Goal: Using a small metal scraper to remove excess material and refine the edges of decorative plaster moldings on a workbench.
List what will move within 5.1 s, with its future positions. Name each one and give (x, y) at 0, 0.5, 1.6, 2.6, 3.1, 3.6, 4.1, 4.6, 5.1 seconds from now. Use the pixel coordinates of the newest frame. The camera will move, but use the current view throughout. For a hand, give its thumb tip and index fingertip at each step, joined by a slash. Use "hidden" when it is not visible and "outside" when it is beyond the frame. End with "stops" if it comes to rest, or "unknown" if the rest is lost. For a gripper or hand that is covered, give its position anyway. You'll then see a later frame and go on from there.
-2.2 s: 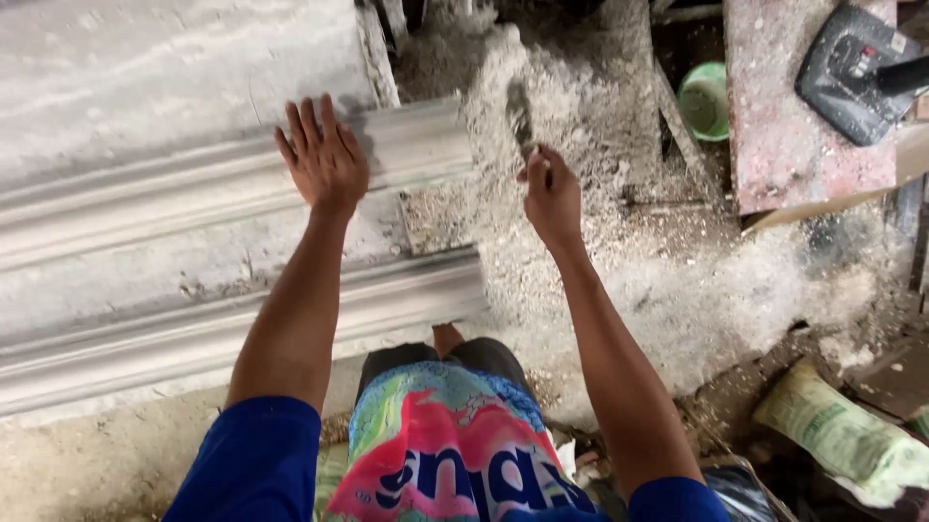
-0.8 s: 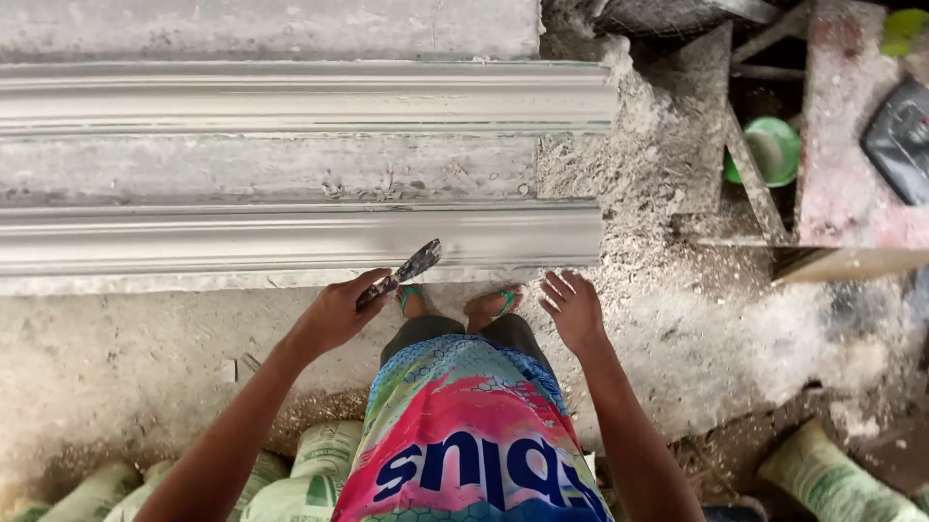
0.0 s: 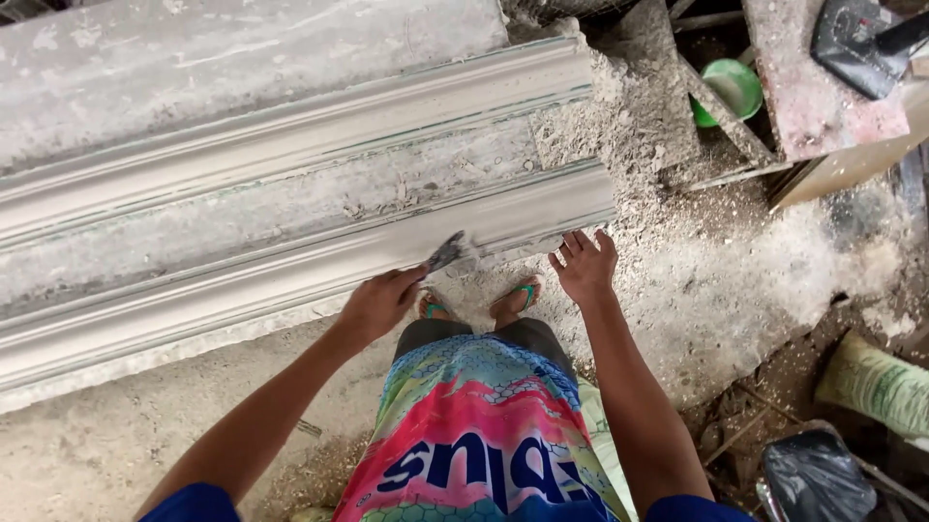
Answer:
small metal scraper with purple handle: (433, 261) (535, 235) (577, 218) (513, 161) (544, 239) (493, 257) (411, 277) (295, 305) (127, 356)
left hand: (416, 288)/(429, 270) (516, 265)/(527, 247) (569, 246)/(575, 209) (501, 170)/(512, 168) (583, 253)/(550, 238) (539, 258)/(499, 256) (458, 275)/(416, 274) (341, 305)/(302, 304) (183, 351)/(139, 352)
right hand: (598, 232)/(575, 229) (598, 232)/(575, 228) (644, 237)/(639, 239) (713, 152)/(698, 148) (641, 156)/(628, 146) (512, 241)/(487, 232) (514, 241)/(489, 233) (468, 249)/(447, 248) (253, 312)/(215, 314)

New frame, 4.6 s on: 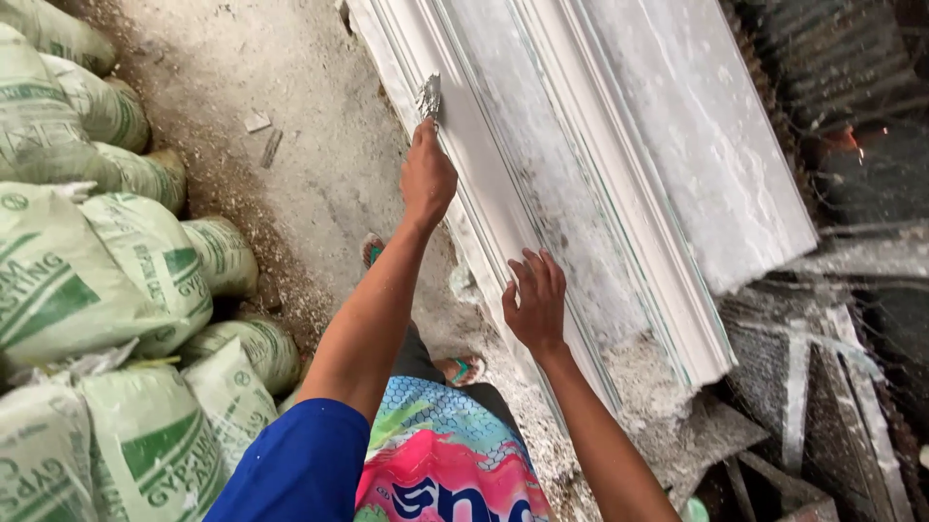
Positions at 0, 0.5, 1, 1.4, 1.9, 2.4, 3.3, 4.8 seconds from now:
small metal scraper with purple handle: (428, 113) outside outside outside outside outside outside outside
left hand: (434, 160)/(429, 121) (366, 9)/outside outside outside outside outside outside outside
right hand: (509, 280)/(509, 259) (413, 73)/(409, 36) outside outside outside outside outside outside

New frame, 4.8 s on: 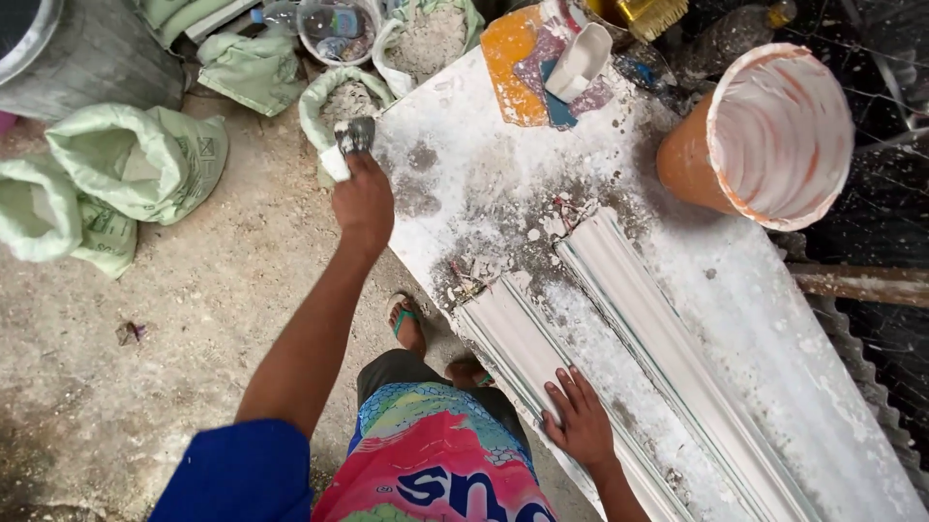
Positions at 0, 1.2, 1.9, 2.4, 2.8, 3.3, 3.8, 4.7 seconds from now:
small metal scraper with purple handle: (356, 148) (554, 242) (558, 235) (574, 232) (584, 217) (585, 229) (594, 215) (563, 198)
left hand: (365, 188)/(355, 156) (531, 262)/(537, 251) (529, 257)/(541, 241) (554, 247)/(554, 242) (562, 229)/(559, 231) (560, 242)/(561, 235) (577, 228)/(575, 223) (573, 214)/(564, 214)
right hand: (543, 412)/(547, 383) (563, 211)/(566, 229) (591, 216)/(587, 232) (601, 233)/(611, 235) (607, 229)/(615, 232) (611, 225)/(611, 221) (609, 232)/(611, 236) (607, 233)/(604, 240)

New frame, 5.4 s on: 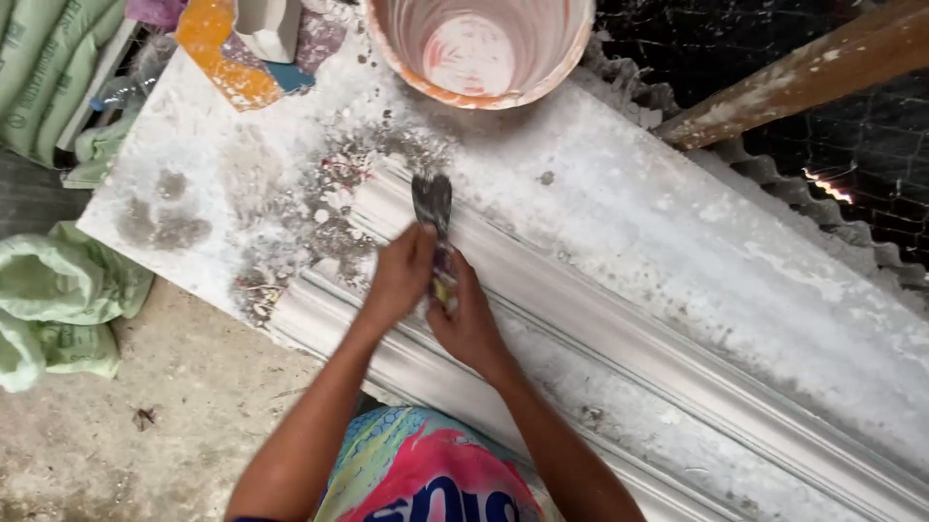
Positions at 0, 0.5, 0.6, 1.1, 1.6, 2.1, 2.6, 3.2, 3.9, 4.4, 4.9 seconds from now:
small metal scraper with purple handle: (436, 236) (503, 253) (513, 253) (479, 217) (465, 194) (472, 217) (454, 212) (620, 307) (838, 435) (883, 478) outside
left hand: (426, 222)/(428, 237) (468, 259)/(473, 230) (478, 257)/(486, 235) (446, 235)/(453, 223) (418, 206)/(419, 177) (455, 229)/(464, 219) (449, 218)/(468, 219) (608, 302)/(618, 306) (832, 427)/(822, 424) (884, 476)/(891, 475) outside
right hand: (433, 295)/(457, 241) (513, 276)/(514, 247) (523, 269)/(522, 243) (491, 228)/(483, 210) (466, 219)/(465, 200) (536, 357)/(551, 328) (645, 455)/(670, 448) (649, 451)/(674, 439) (684, 510)/(728, 495) outside outside

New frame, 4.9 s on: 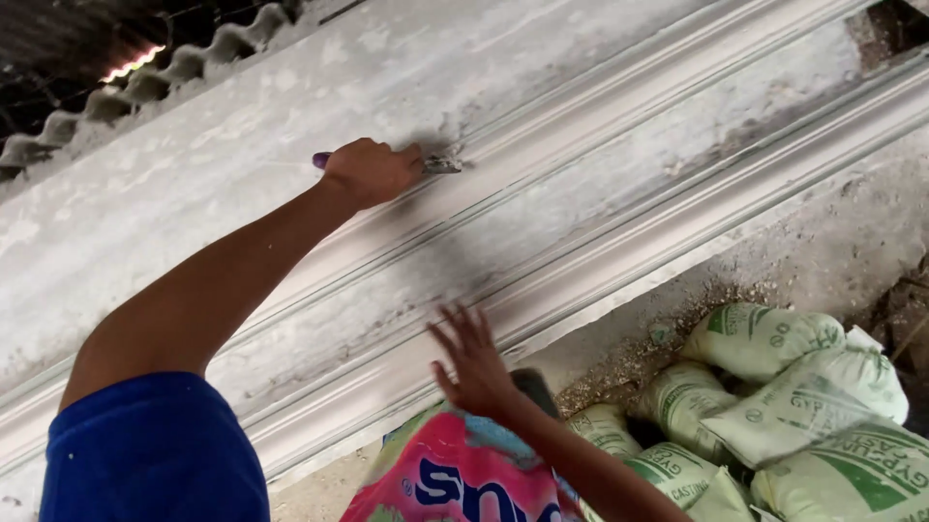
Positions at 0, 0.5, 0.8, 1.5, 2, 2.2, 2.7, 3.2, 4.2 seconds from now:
small metal scraper with purple handle: (406, 162) (409, 171) (410, 162) (526, 122) (472, 147) (529, 105) (666, 33) outside (706, 6)
left hand: (386, 176)/(411, 171) (400, 194)/(425, 164) (401, 175)/(416, 159) (527, 131)/(534, 118) (469, 155)/(484, 142) (532, 118)/(543, 106) (673, 44)/(677, 35) outside (724, 24)/(700, 36)
right hand: (436, 362)/(427, 321) (783, 170)/(796, 140) (773, 130)/(781, 98) (777, 128)/(772, 108) (775, 124)/(778, 102) (772, 125)/(779, 100) (855, 91)/(871, 49) (876, 76)/(887, 41) (887, 66)/(879, 52)

